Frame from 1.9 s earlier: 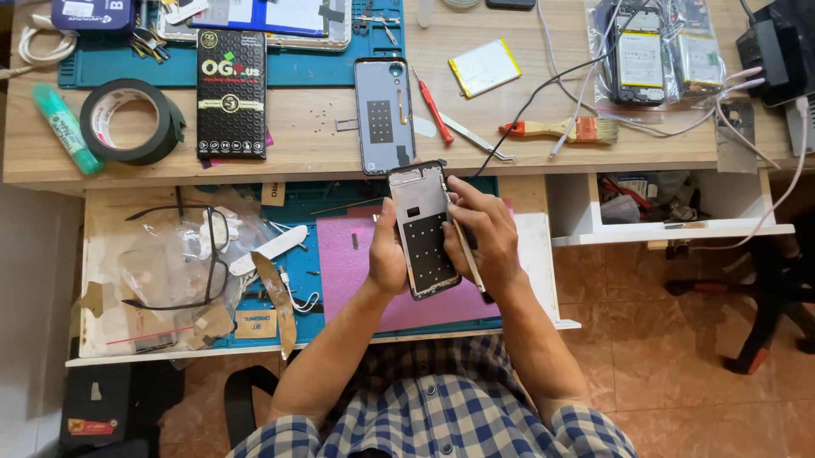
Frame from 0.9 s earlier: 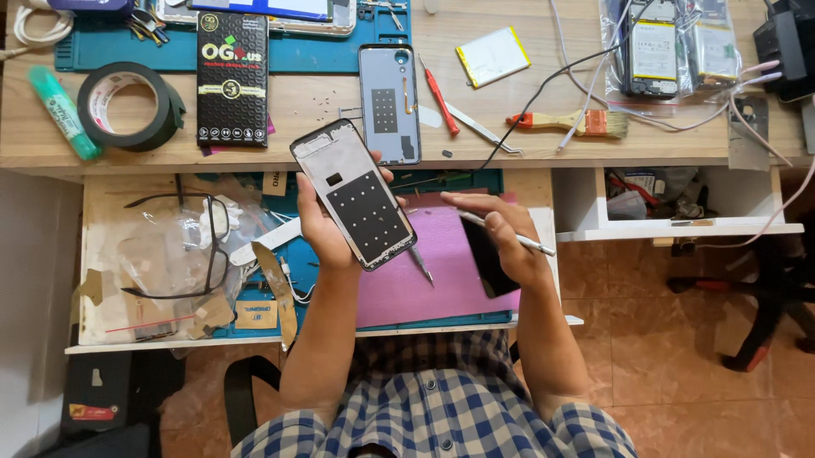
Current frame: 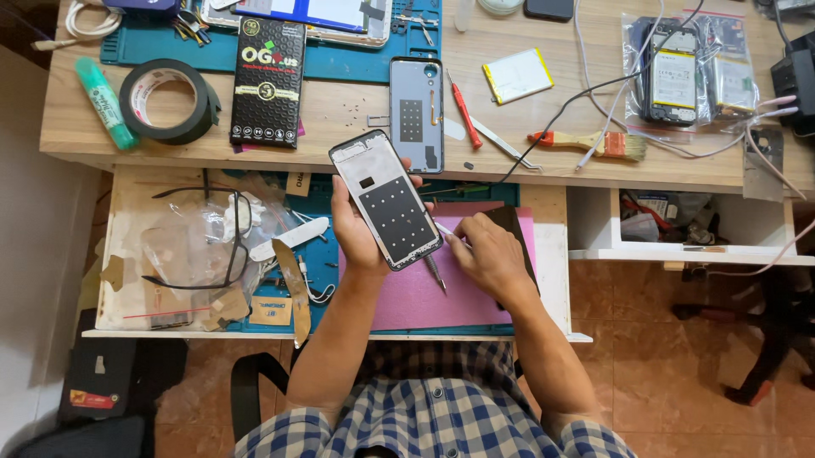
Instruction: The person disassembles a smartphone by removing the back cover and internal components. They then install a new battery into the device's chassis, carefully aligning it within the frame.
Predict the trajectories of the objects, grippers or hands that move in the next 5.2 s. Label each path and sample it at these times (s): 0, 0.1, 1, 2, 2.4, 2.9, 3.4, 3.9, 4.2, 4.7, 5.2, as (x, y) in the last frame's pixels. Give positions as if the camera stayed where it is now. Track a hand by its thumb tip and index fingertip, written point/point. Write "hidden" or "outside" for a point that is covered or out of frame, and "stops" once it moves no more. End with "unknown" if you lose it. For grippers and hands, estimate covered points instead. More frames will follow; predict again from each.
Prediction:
smartphone chassis frame: (386, 200) (386, 200) (381, 197) (449, 280) (428, 208) (440, 209) (454, 223) (461, 234) (462, 230) (472, 222) (472, 216)
black phone display panel: (512, 242) (512, 242) (512, 242) (512, 242) (510, 253) (525, 262) (488, 264) (495, 271) (514, 280) (522, 235) (522, 236)
left hand: (340, 180)/(389, 167) (341, 181)/(390, 168) (340, 185)/(383, 167) (448, 237)/(506, 244) (404, 196)/(434, 163) (461, 229)/(457, 188) (475, 246)/(483, 209) (486, 253)/(492, 229) (478, 238)/(487, 224) (459, 218)/(506, 201) (476, 258)/(485, 189)
right hand: (449, 246)/(460, 248) (452, 243)/(462, 244) (436, 258)/(439, 236) (505, 312)/(521, 209) (487, 273)/(531, 230) (489, 303)/(528, 260) (467, 313)/(489, 268) (481, 322)/(495, 275) (515, 319)/(495, 279) (488, 283)/(513, 244) (477, 274)/(507, 233)

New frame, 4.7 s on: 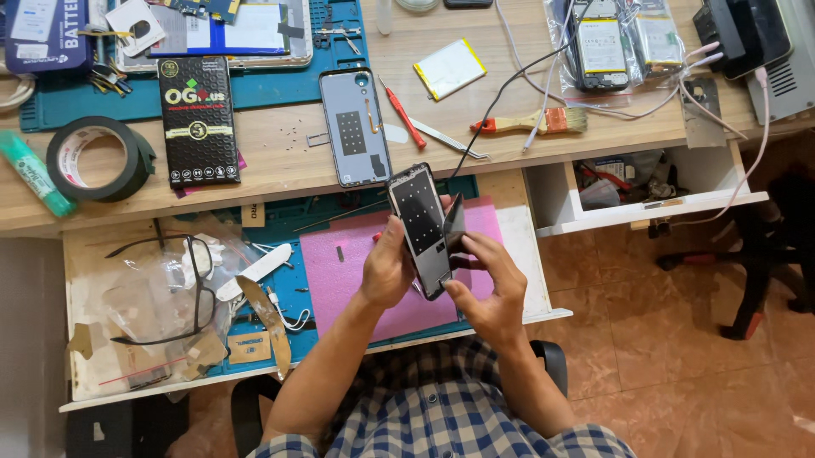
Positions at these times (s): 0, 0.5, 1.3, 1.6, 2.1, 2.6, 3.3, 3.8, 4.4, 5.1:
smartphone chassis frame: (422, 230) (418, 225) hidden hidden hidden hidden hidden (423, 242) (433, 254) (433, 252)
black phone display panel: (455, 242) (444, 240) (434, 244) (441, 244) (442, 252) (431, 266) (428, 252) (433, 248) stops
left hand: (407, 229)/(451, 203) (428, 266)/(428, 195) (412, 268)/(454, 217) (425, 271)/(459, 222) (440, 302)/(457, 219) (405, 301)/(456, 238) (411, 284)/(448, 221) (430, 277)/(440, 210) (442, 275)/(441, 214) (444, 276)/(437, 215)
right hand: (448, 287)/(466, 244) (432, 282)/(453, 236) (420, 293)/(447, 241) (428, 294)/(454, 243) (434, 303)/(453, 252) (418, 318)/(445, 269) (423, 306)/(440, 254) (428, 298)/(452, 241) (432, 295)/(448, 236) (429, 303)/(451, 239)

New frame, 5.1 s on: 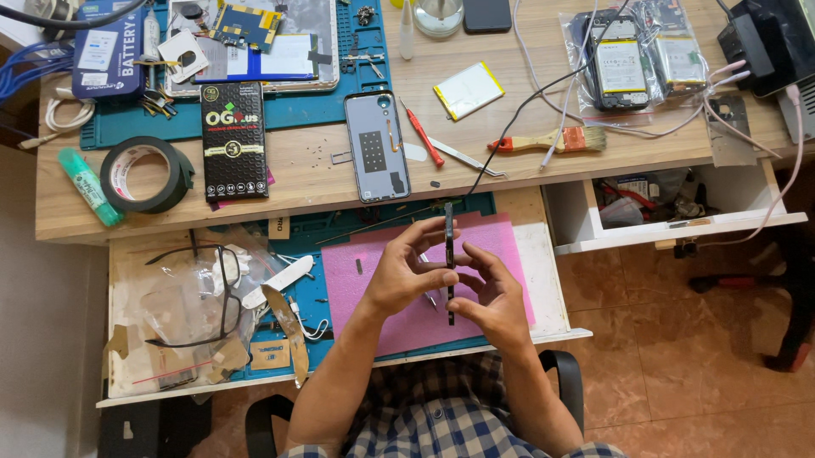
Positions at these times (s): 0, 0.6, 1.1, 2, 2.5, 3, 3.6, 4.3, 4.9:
smartphone chassis frame: (450, 263) (455, 272) (447, 257) (391, 252) (384, 248) (384, 249) (388, 249) (387, 248) (307, 229)
black phone display panel: (452, 265) (461, 273) (476, 264) (461, 276) stops
left hand: (459, 287)/(453, 227) (465, 296)/(463, 236) (457, 278)/(445, 220) (345, 240)/(415, 206) (338, 234)/(408, 203) (338, 233)/(407, 203) (341, 232)/(414, 202) (341, 235)/(412, 203) (253, 235)/(304, 181)
right hand: (445, 313)/(468, 250) (444, 325)/(468, 239) (447, 300)/(493, 237) (458, 283)/(490, 246) (461, 282)/(494, 249) (464, 282)/(494, 249) (463, 281)/(493, 250) (461, 280)/(490, 250) (369, 214)/(403, 172)

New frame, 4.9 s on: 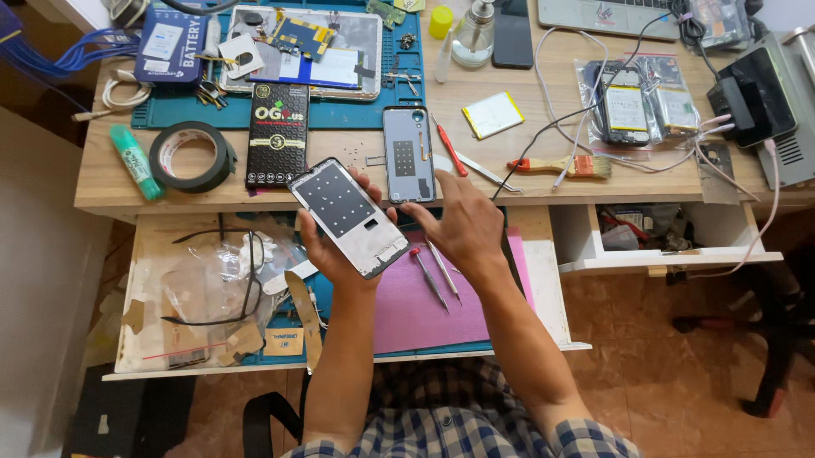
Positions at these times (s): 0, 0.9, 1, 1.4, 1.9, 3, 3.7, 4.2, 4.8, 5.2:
smartphone chassis frame: (349, 218) (349, 221) (349, 221) (349, 219) (392, 227) (412, 238) stops
blue-grey phone back cover: (409, 155) (407, 155) (407, 157) (414, 165) (444, 253) (451, 267) stops
left hand: (302, 217)/(352, 175) (303, 217)/(353, 179) (303, 218)/(353, 180) (307, 217)/(355, 179) (391, 241)/(418, 193) (418, 267)/(441, 204) (402, 265)/(439, 200) (400, 263)/(441, 203) (389, 251)/(443, 202) (397, 255)/(444, 202)
right hand: (405, 211)/(437, 178) (382, 201)/(421, 145) (385, 198)/(420, 145) (409, 217)/(442, 155) (453, 312)/(482, 246) (414, 290)/(443, 226) (429, 300)/(449, 223) (420, 292)/(438, 234) (441, 281)/(451, 234) (430, 283)/(439, 234)

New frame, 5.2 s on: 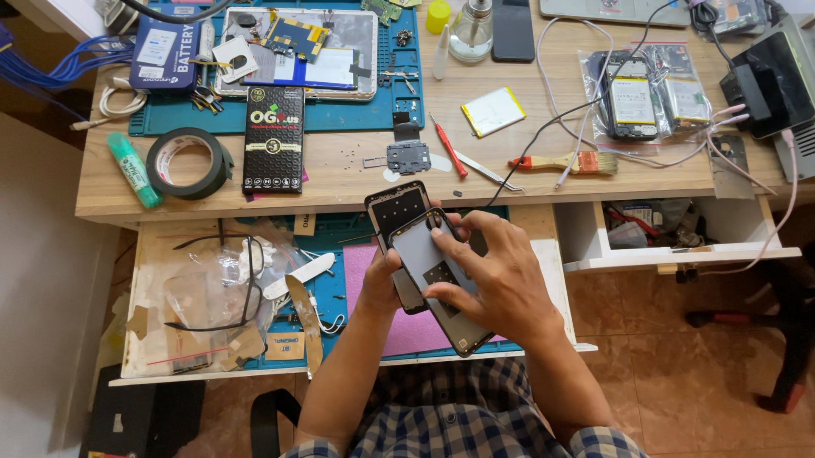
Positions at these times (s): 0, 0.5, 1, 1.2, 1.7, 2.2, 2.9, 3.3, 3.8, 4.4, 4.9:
smartphone chassis frame: (406, 246) (407, 246) (391, 237) (389, 235) (393, 236) (342, 231) (373, 230) (385, 231) (386, 226) (406, 208) (441, 191)
blue-grey phone back cover: (442, 281) (443, 281) (439, 251) (435, 246) (444, 240) (493, 146) (511, 104) (493, 106) (500, 109) stops
left hand: (390, 264)/(439, 206) (392, 262)/(438, 209) (383, 239)/(416, 191) (390, 246)/(415, 192) (386, 243)/(417, 191) (288, 242)/(331, 190) (326, 222)/(380, 190) (343, 217)/(398, 191) (349, 220)/(384, 193) (371, 217)/(397, 195) (390, 218)/(404, 198)
right hand: (425, 291)/(434, 241) (417, 297)/(425, 235) (425, 304)/(454, 213) (433, 292)/(452, 209) (446, 290)/(461, 208) (479, 188)/(523, 127) (510, 140)/(527, 84) (501, 142)/(506, 88) (393, 290)/(405, 200) (412, 265)/(463, 187) (483, 227)/(449, 203)

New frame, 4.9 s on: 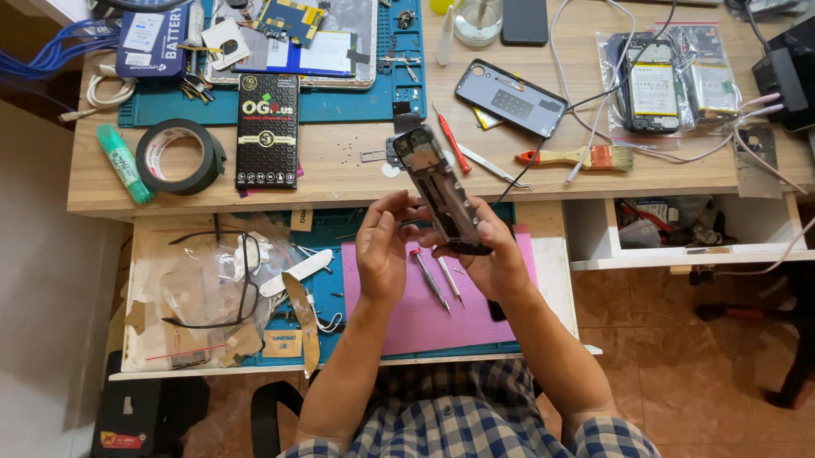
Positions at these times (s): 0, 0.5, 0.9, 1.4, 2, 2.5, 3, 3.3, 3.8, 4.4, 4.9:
smartphone chassis frame: (442, 191) (428, 208) (419, 221) (399, 228) (399, 232) (409, 236) (441, 254) (443, 257) (446, 264) (449, 269) (441, 260)
left hand: (387, 220)/(403, 198) (381, 220)/(399, 189) (361, 227)/(390, 196) (358, 226)/(401, 197) (354, 223)/(400, 195) (379, 219)/(433, 209) (427, 220)/(450, 242) (431, 229)/(452, 244) (454, 248)/(464, 249) (457, 253)/(465, 256) (443, 234)/(452, 237)
right hand: (486, 232)/(451, 203) (488, 220)/(430, 227) (475, 225)/(416, 241) (454, 236)/(430, 229) (443, 244)/(428, 230) (474, 224)/(453, 225) (469, 230)/(464, 222) (467, 231)/(467, 230) (478, 224)/(471, 218) (477, 227)/(477, 225) (460, 230)/(456, 233)

